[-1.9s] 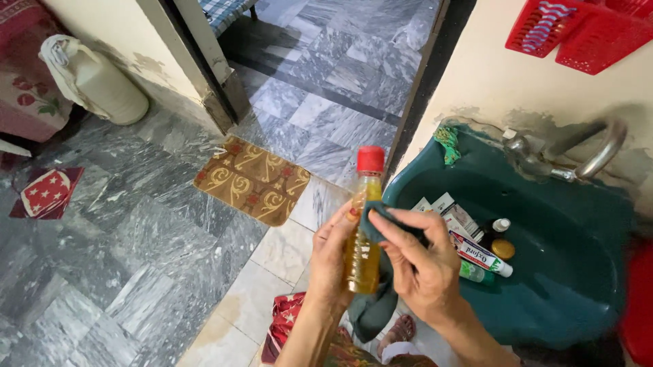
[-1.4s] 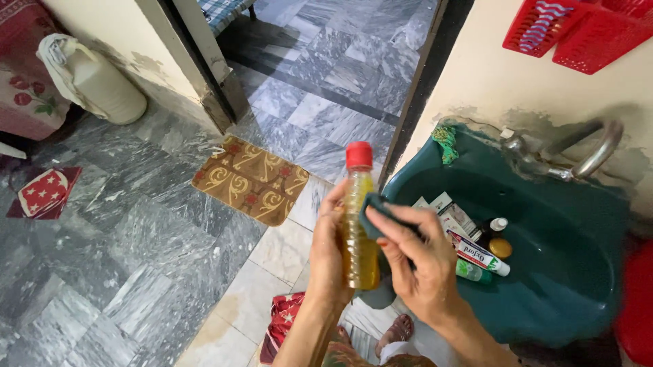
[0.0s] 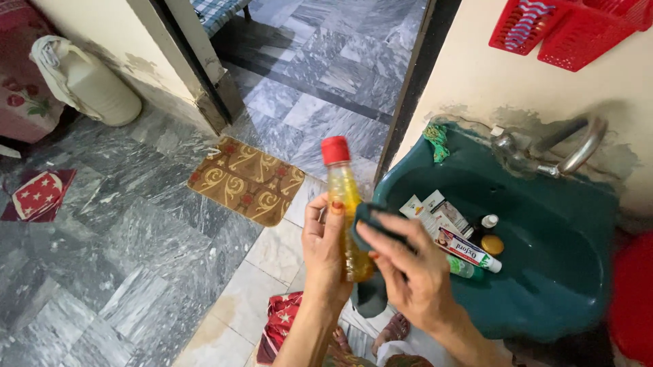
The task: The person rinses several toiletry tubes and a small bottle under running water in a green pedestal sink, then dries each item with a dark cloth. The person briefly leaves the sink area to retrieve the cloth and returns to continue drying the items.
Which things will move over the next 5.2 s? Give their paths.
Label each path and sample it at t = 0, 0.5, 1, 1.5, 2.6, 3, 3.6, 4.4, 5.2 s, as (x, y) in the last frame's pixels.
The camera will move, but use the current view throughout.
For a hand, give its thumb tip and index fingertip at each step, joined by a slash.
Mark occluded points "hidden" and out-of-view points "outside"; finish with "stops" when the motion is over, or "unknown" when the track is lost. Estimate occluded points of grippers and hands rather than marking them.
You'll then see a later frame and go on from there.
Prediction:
red-capped bottle of yellow oil: (347, 210) (354, 213) (367, 220) (347, 205) (343, 199) (332, 197) (361, 181) (522, 111) outside
dark green cloth: (371, 250) (372, 266) (388, 239) (368, 260) (372, 245) (368, 257) (409, 267) (511, 215) (619, 153)
left hand: (335, 204)/(337, 196) (339, 213)/(350, 202) (344, 219)/(359, 194) (328, 200)/(346, 195) (325, 198)/(338, 181) (311, 190)/(329, 181) (352, 176)/(356, 164) (528, 126)/(511, 90) (578, 51)/(597, 3)
right hand: (380, 247)/(366, 223) (381, 250)/(367, 232) (387, 210)/(382, 184) (376, 253)/(367, 227) (372, 240)/(366, 213) (372, 282)/(363, 254) (437, 231)/(436, 217) (499, 169)/(512, 150) (630, 37)/outside

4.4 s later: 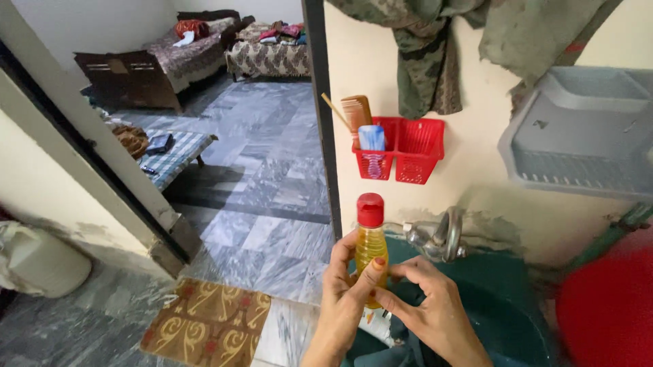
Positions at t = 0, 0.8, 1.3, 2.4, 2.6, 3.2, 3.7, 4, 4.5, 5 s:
red-capped bottle of yellow oil: (371, 251) (434, 155) (408, 99) (354, 120) (354, 120) (354, 120) (354, 120) (354, 120) hidden hidden
dark green cloth: (400, 331) (454, 262) (439, 217) (421, 217) (421, 211) (433, 243) (465, 321) outside outside outside
left hand: (379, 260)/(367, 232) (404, 195)/(402, 166) (386, 172)/(375, 143) (381, 170)/(361, 146) (379, 175)/(360, 150) (437, 273)/(421, 223) outside outside outside outside
right hand: (378, 293)/(387, 272) (424, 186)/(435, 165) (399, 124)/(413, 112) (380, 135)/(394, 118) (392, 137)/(406, 122) (444, 159)/(440, 157) (484, 236)/(476, 236) (564, 325)/(560, 323) outside (557, 326)/(550, 328)

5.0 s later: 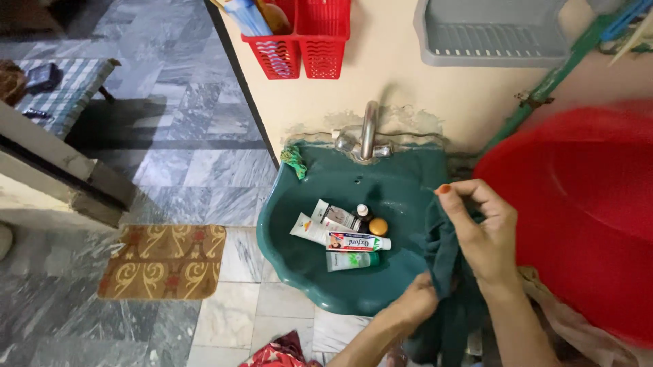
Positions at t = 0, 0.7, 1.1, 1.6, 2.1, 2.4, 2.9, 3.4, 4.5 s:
dark green cloth: (451, 275) (422, 264) (423, 256) (413, 257) (398, 251) (399, 254) (380, 251) (361, 220) (341, 270)
white sunblock tube with orange cap: (313, 231) (313, 231) (313, 231) (313, 231) (312, 232) (310, 220) (339, 231) (367, 277) (321, 261)
left hand: (447, 285)/(461, 284) (347, 269)/(326, 260) (337, 255)/(314, 254) (321, 246)/(308, 251) (325, 236)/(301, 248) (318, 225)/(296, 227) (342, 235)/(322, 220) (365, 264)/(349, 234) (304, 256)/(301, 231)
right hand: (445, 190)/(441, 194) (404, 204)/(404, 202) (404, 212)/(406, 199) (398, 222)/(398, 201) (381, 228)/(380, 204) (387, 224)/(385, 204) (371, 206)/(370, 191) (367, 247)/(356, 212) (365, 310)/(343, 272)

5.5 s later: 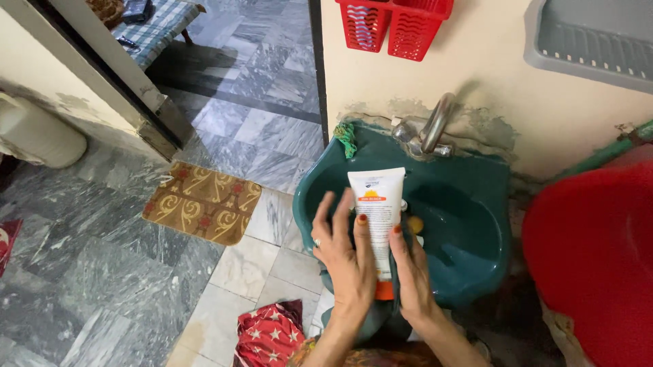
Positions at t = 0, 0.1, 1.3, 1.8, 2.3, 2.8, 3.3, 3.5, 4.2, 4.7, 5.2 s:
dark green cloth: (393, 285) (392, 295) (426, 246) (415, 226) (410, 259) (430, 276) (430, 277) (430, 279) (449, 266) (400, 272) (375, 259)
white sunblock tube with orange cap: (379, 230) (381, 228) (371, 223) (378, 245) (378, 274) (382, 297) (379, 296) (378, 296) (385, 287) (371, 251) (358, 250)
left hand: (361, 220)/(347, 193) (371, 222)/(351, 192) (358, 207)/(357, 199) (369, 227)/(377, 206) (384, 262)/(395, 263) (390, 282)/(405, 288) (385, 279)/(402, 288) (385, 278)/(402, 290) (381, 264)/(397, 241) (351, 230)/(380, 226) (350, 227)/(366, 219)
right hand: (400, 233)/(382, 221) (405, 228)/(388, 221) (444, 215)/(454, 219) (456, 218)/(427, 191) (399, 223)/(390, 194) (403, 227)/(420, 238) (405, 241)/(399, 231) (404, 229)/(407, 236) (480, 198)/(454, 234) (430, 222)/(427, 212) (364, 264)/(369, 217)

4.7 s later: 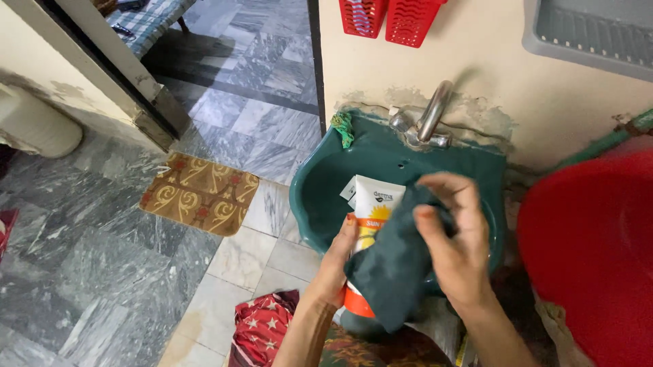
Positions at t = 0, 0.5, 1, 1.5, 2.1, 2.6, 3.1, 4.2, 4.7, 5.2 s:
dark green cloth: (396, 260) (371, 247) (359, 236) (357, 218) (350, 222) (341, 275) (358, 221) (365, 236) (380, 208) (359, 248)
white sunblock tube with orange cap: (367, 240) (354, 238) (358, 242) (362, 240) (354, 235) (334, 220) (355, 236) (350, 233) (362, 240) (340, 231)
left hand: (347, 219)/(377, 216) (346, 215)/(363, 207) (328, 212)/(370, 215) (337, 211)/(368, 215) (330, 206)/(357, 199) (305, 197)/(342, 196) (333, 211)/(360, 206) (323, 210)/(347, 204) (333, 217)/(347, 198) (309, 209)/(334, 198)
right hand: (427, 210)/(424, 200) (360, 251)/(365, 204) (379, 256)/(354, 243) (385, 235)/(353, 214) (371, 245)/(338, 227) (367, 286)/(331, 275) (384, 236)/(351, 219) (383, 249)/(353, 230) (390, 216)/(373, 189) (378, 262)/(347, 245)

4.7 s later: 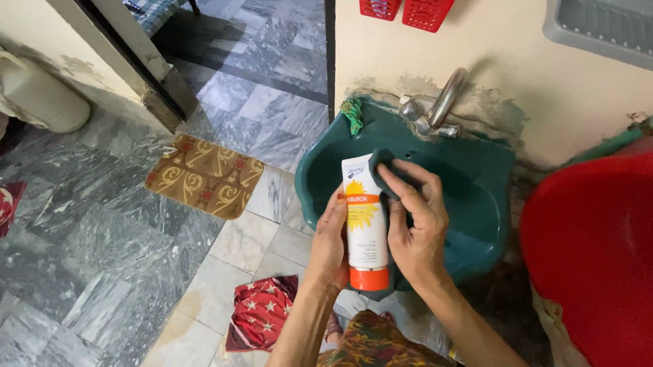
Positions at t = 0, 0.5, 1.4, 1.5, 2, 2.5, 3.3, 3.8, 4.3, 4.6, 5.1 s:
dark green cloth: (388, 189) (365, 227) (381, 212) (384, 207) (387, 205) (359, 231) (381, 205) (389, 194) (354, 244) (353, 244) (386, 197)
white sunblock tube with orange cap: (366, 222) (345, 213) (361, 217) (365, 220) (370, 225) (349, 207) (366, 218) (363, 217) (333, 198) (335, 196) (362, 216)
left hand: (339, 197)/(354, 180) (316, 190)/(341, 180) (348, 196)/(364, 184) (353, 201)/(356, 178) (359, 205)/(372, 184) (324, 189)/(357, 185) (348, 201)/(367, 189) (342, 198)/(366, 197) (307, 186)/(331, 178) (316, 183)/(330, 174) (344, 199)/(366, 199)
right hand: (397, 197)/(383, 168) (382, 243)/(353, 223) (390, 219)/(374, 197) (394, 214)/(382, 187) (397, 200)/(384, 168) (378, 251)/(349, 225) (397, 213)/(373, 186) (396, 203)/(385, 171) (377, 257)/(348, 232) (378, 257)/(348, 234) (393, 207)/(385, 176)

